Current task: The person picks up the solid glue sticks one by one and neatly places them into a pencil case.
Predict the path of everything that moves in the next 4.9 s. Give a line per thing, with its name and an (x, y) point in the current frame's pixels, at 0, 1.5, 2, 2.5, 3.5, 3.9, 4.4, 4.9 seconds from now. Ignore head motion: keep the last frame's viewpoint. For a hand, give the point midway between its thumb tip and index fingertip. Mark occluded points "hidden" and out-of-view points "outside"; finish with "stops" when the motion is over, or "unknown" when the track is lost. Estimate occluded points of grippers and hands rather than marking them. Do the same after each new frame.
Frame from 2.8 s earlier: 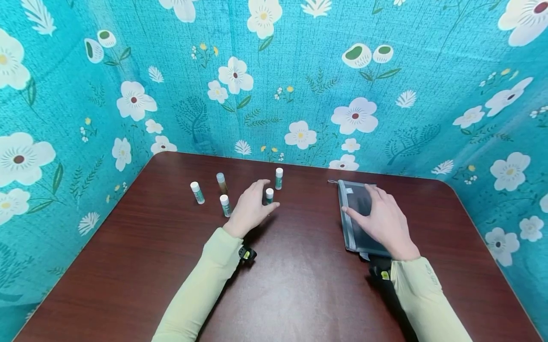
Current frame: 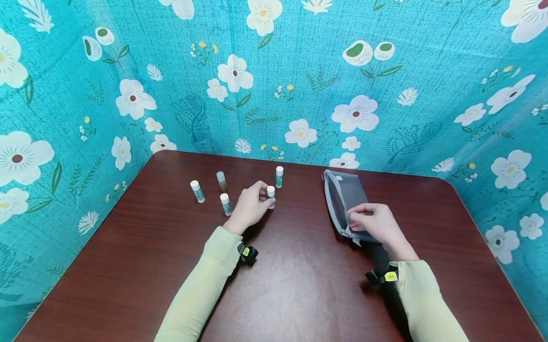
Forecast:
gray mesh pencil case: (349, 207) (334, 210) (331, 211) stops
green and white glue stick: (271, 197) (290, 195) (300, 194) (308, 195) (336, 200) stops
left hand: (277, 196) (295, 191) (305, 190) (311, 190) (309, 191) (302, 188) (293, 178) (285, 168)
right hand: (354, 214) (335, 216) (333, 219) stops

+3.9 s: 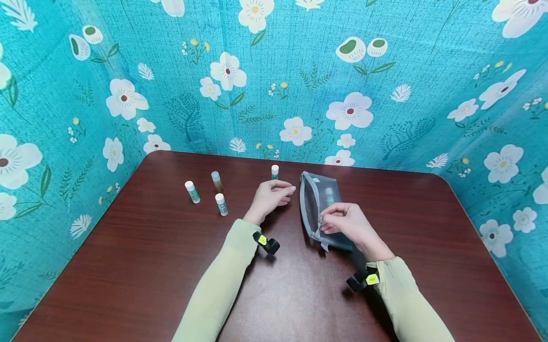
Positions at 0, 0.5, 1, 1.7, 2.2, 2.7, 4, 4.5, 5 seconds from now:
left hand: (297, 187) (288, 176) (280, 167) (278, 161) (280, 167) (283, 175) stops

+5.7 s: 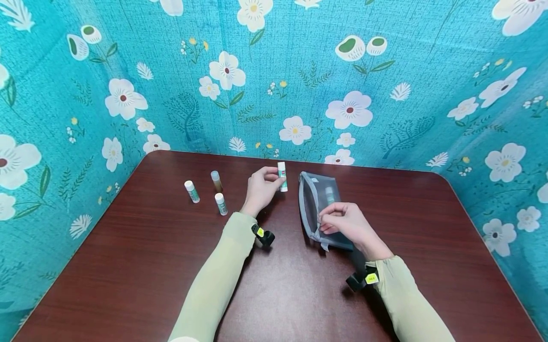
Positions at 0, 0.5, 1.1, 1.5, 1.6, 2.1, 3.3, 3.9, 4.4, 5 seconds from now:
green and white glue stick: (283, 177) (289, 182) (296, 188) (298, 190) (298, 191) (301, 195) hidden hidden hidden hidden
left hand: (286, 174) (294, 178) (300, 185) (301, 187) (301, 187) (304, 193) (305, 189) (299, 180) (292, 174) (277, 164)

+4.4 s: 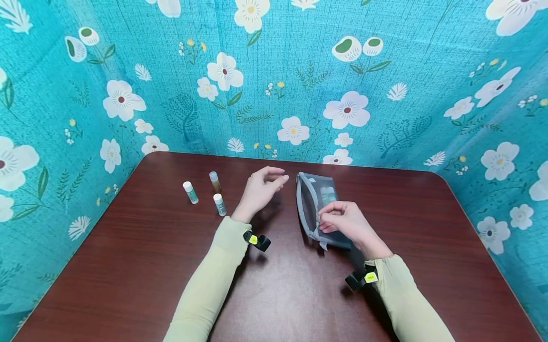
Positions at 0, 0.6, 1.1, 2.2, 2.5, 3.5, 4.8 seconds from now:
left hand: (290, 174) (275, 164) (252, 162) (227, 179) (231, 193) (227, 206) (226, 207)

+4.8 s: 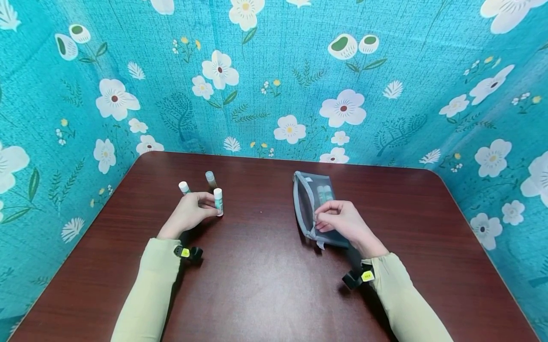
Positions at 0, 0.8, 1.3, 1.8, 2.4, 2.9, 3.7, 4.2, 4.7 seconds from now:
green and white glue stick: (219, 201) (224, 198) (233, 195) (242, 194) (256, 194) (265, 195) (278, 197) (284, 197) (288, 197)
left hand: (223, 207) (227, 203) (236, 201) (245, 199) (259, 199) (269, 201) (282, 202) (288, 203) (293, 202)

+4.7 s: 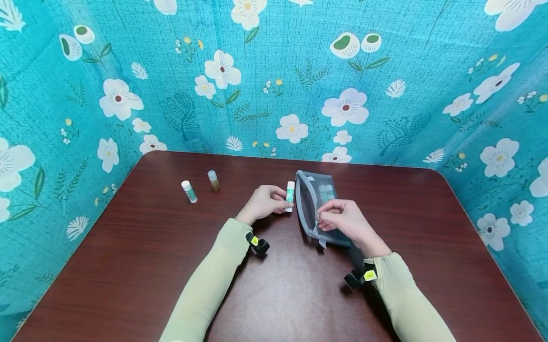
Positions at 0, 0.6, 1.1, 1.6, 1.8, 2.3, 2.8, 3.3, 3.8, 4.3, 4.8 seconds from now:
left hand: (295, 202) (300, 200) (302, 198) (298, 192) (295, 190) (284, 183) (272, 174) (260, 165) (246, 158) (230, 154) (218, 154)

